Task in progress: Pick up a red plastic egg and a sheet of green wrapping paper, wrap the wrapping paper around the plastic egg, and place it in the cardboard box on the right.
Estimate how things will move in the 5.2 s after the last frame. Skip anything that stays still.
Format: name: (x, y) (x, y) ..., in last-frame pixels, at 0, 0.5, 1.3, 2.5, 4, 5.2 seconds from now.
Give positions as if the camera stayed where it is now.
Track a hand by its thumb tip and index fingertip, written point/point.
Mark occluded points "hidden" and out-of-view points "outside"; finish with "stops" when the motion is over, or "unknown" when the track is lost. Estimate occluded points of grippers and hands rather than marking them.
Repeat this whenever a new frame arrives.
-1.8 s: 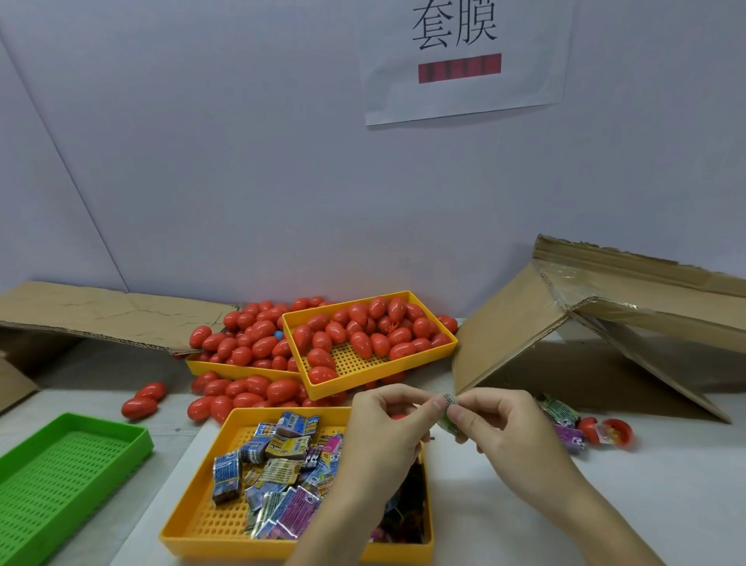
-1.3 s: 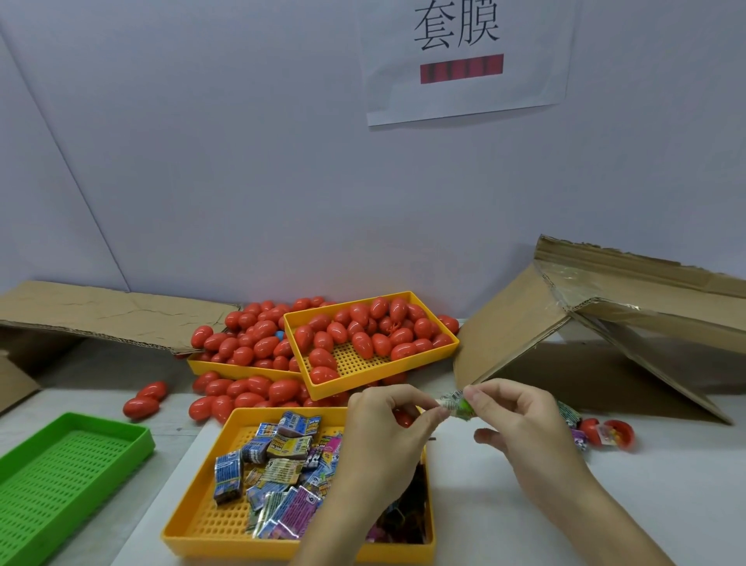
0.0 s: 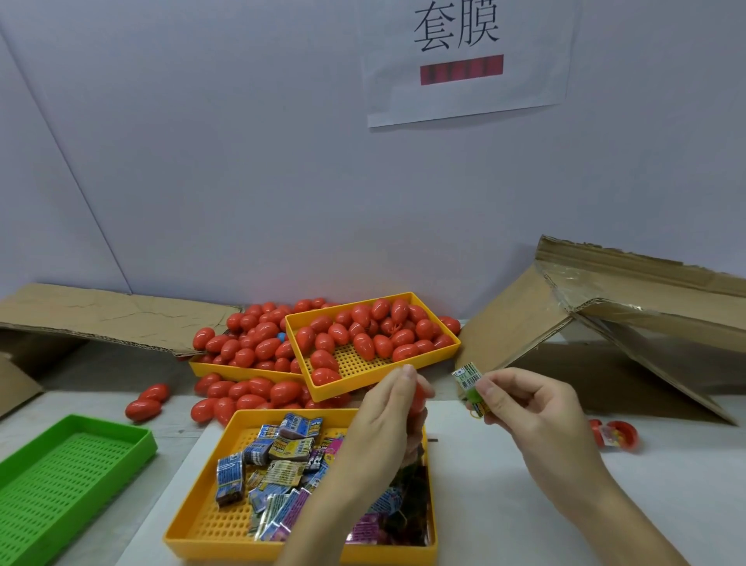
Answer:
red plastic egg: (417, 398) (438, 405) (445, 426) (447, 398) (450, 393) (443, 383)
green printed wrapper sleeve: (471, 386) (468, 389) (451, 406) (461, 392) (456, 379) (455, 375)
left hand: (421, 367)/(441, 401) (467, 410)/(450, 403) (481, 433)/(460, 420) (463, 409)/(446, 394) (440, 386)/(445, 395) (456, 388)/(443, 388)
right hand: (482, 387)/(467, 384) (476, 390)/(464, 387) (456, 407)/(453, 405) (466, 414)/(456, 381) (460, 417)/(458, 362) (479, 385)/(472, 349)

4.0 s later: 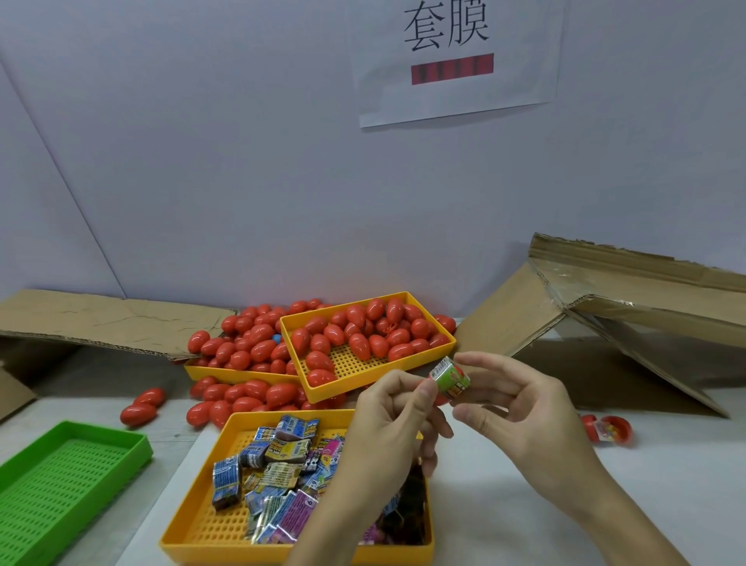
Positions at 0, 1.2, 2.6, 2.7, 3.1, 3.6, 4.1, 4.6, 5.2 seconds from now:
red plastic egg: (444, 392) (437, 382) (441, 413) (441, 412) (446, 407) (433, 412) (448, 401) stops
green printed wrapper sleeve: (450, 378) (449, 374) (446, 396) (446, 396) (448, 393) (438, 402) (450, 398) (449, 400) (443, 398)
left hand: (434, 385)/(439, 394) (450, 387)/(437, 387) (444, 379)/(473, 392) (443, 378)/(471, 400) (448, 380)/(479, 406) (463, 404)/(458, 416) (446, 377)/(478, 386) (435, 378)/(469, 384) (464, 390)/(467, 391)
right hand: (454, 416)/(452, 361) (473, 383)/(466, 348) (429, 433)/(429, 377) (431, 432)/(431, 377) (431, 428)/(433, 381) (432, 452)/(431, 387) (431, 427)/(435, 377) (432, 427)/(437, 380) (431, 432)/(445, 384)

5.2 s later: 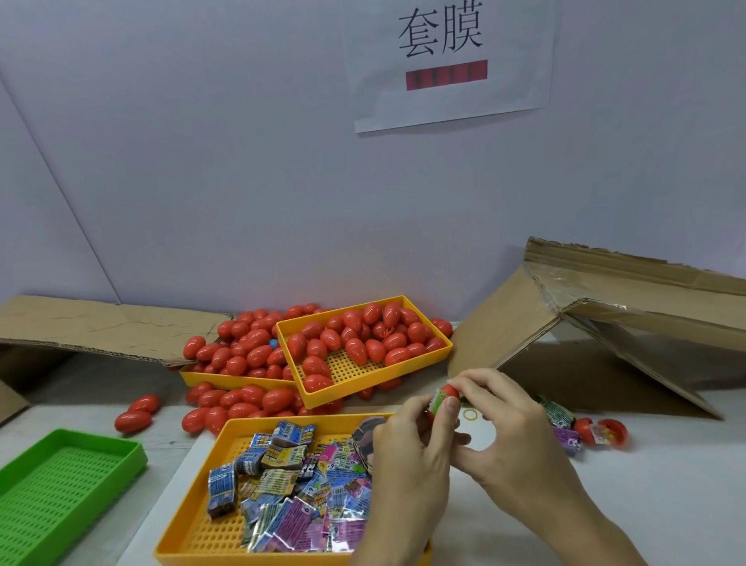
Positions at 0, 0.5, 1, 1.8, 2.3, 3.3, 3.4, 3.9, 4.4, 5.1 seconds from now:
red plastic egg: (444, 401) (434, 409) (443, 407) (439, 395) (428, 397) hidden hidden hidden hidden hidden
green printed wrapper sleeve: (439, 403) (431, 409) (443, 404) (439, 388) (430, 389) hidden hidden hidden hidden hidden
left hand: (460, 395)/(463, 395) (452, 396)/(471, 415) (430, 389)/(471, 410) (436, 386)/(436, 379) (423, 378)/(453, 391) (449, 293)/(465, 317) (377, 314)/(392, 340) (328, 400)/(327, 418) (353, 452)/(347, 444) (311, 384)/(316, 410)
right hand: (427, 437)/(442, 389) (426, 442)/(428, 390) (433, 431)/(433, 381) (440, 414)/(423, 369) (428, 415)/(430, 365) (463, 410)/(447, 396) (460, 410)/(445, 402) (431, 395)/(413, 399) (433, 393)/(415, 396) (427, 392)/(410, 392)

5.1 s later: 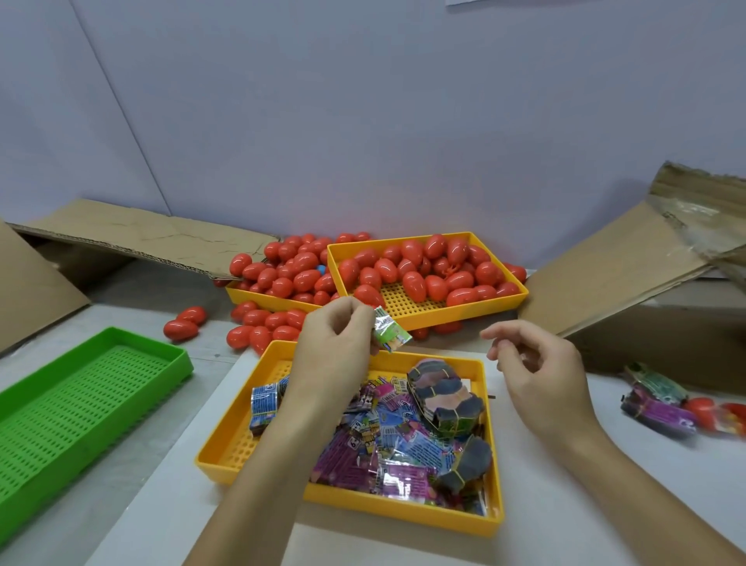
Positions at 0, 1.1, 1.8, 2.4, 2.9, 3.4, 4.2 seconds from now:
green printed wrapper sleeve: (389, 331) (436, 332) (446, 335) (436, 333) (468, 327) (487, 319) (495, 307)
left hand: (368, 312)/(372, 340) (430, 324)/(430, 343) (433, 331)/(433, 331) (423, 324)/(426, 328) (391, 311)/(393, 309) (398, 304)/(369, 307) (428, 310)/(438, 293)
right hand: (499, 339)/(482, 336) (450, 320)/(439, 325) (452, 322)/(448, 336) (452, 323)/(439, 327) (470, 313)/(468, 325) (486, 305)/(485, 314) (501, 296)/(499, 307)

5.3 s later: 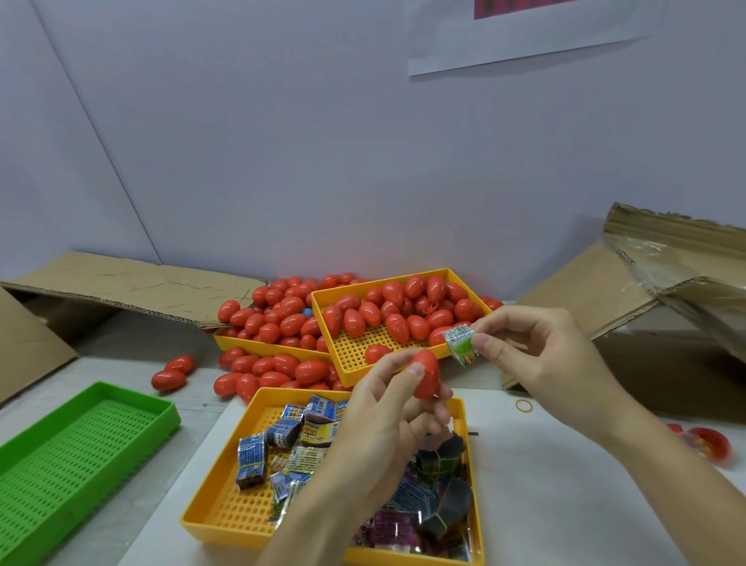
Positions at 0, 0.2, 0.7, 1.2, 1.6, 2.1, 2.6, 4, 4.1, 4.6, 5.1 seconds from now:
red plastic egg: (425, 373) (421, 371) (425, 367) (434, 366) (436, 369) (440, 374) (436, 377) (446, 391) (444, 389) (437, 370) (432, 365)
green printed wrapper sleeve: (463, 344) (464, 344) (464, 345) (464, 345) (457, 351) (451, 356) (451, 362) (456, 372) (455, 370) (444, 351) (445, 354)
left hand: (430, 369)/(439, 355) (421, 360)/(449, 356) (435, 369)/(441, 337) (430, 364)/(446, 354) (433, 366)/(434, 361) (429, 366)/(444, 372) (424, 364)/(438, 374) (435, 377)/(445, 362) (434, 376)/(450, 364) (430, 363)/(440, 343) (428, 362)/(432, 345)
right hand: (469, 338)/(468, 341) (471, 336)/(467, 338) (472, 340)/(467, 343) (481, 344)/(468, 345) (473, 350)/(463, 354) (470, 356)/(461, 358) (470, 365)/(456, 362) (469, 370)/(457, 370) (467, 370)/(454, 369) (451, 365)/(449, 327) (445, 368)/(433, 333)

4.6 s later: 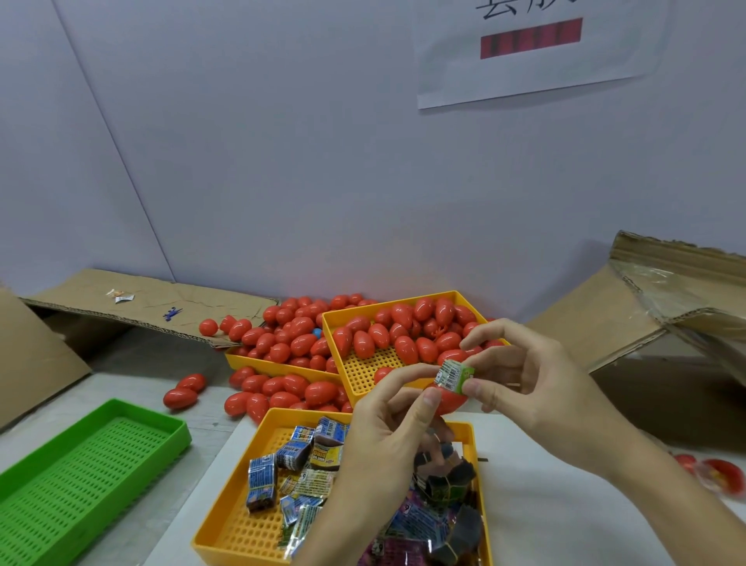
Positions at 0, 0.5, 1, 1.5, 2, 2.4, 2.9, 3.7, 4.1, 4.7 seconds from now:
red plastic egg: (448, 396) (442, 391) (444, 396) (438, 394) (429, 393) (421, 384) (415, 383) (415, 386) (415, 401) (414, 391)
green printed wrapper sleeve: (455, 377) (455, 380) (459, 386) (456, 388) (433, 375) (420, 370) (400, 371) (402, 385) (410, 401) (414, 389)
left hand: (440, 389)/(450, 369) (439, 387)/(442, 371) (445, 391)/(449, 375) (453, 395)/(454, 366) (422, 378)/(433, 368) (413, 375)/(430, 373) (408, 372)/(426, 399) (418, 395)/(418, 369) (431, 417)/(425, 383) (424, 394)/(433, 391)
right hand: (461, 391)/(459, 353) (456, 395)/(443, 359) (463, 398)/(440, 380) (458, 404)/(437, 379) (442, 399)/(428, 379) (418, 395)/(423, 375) (408, 402)/(418, 363) (419, 402)/(412, 373) (430, 403)/(417, 386) (431, 391)/(421, 378)

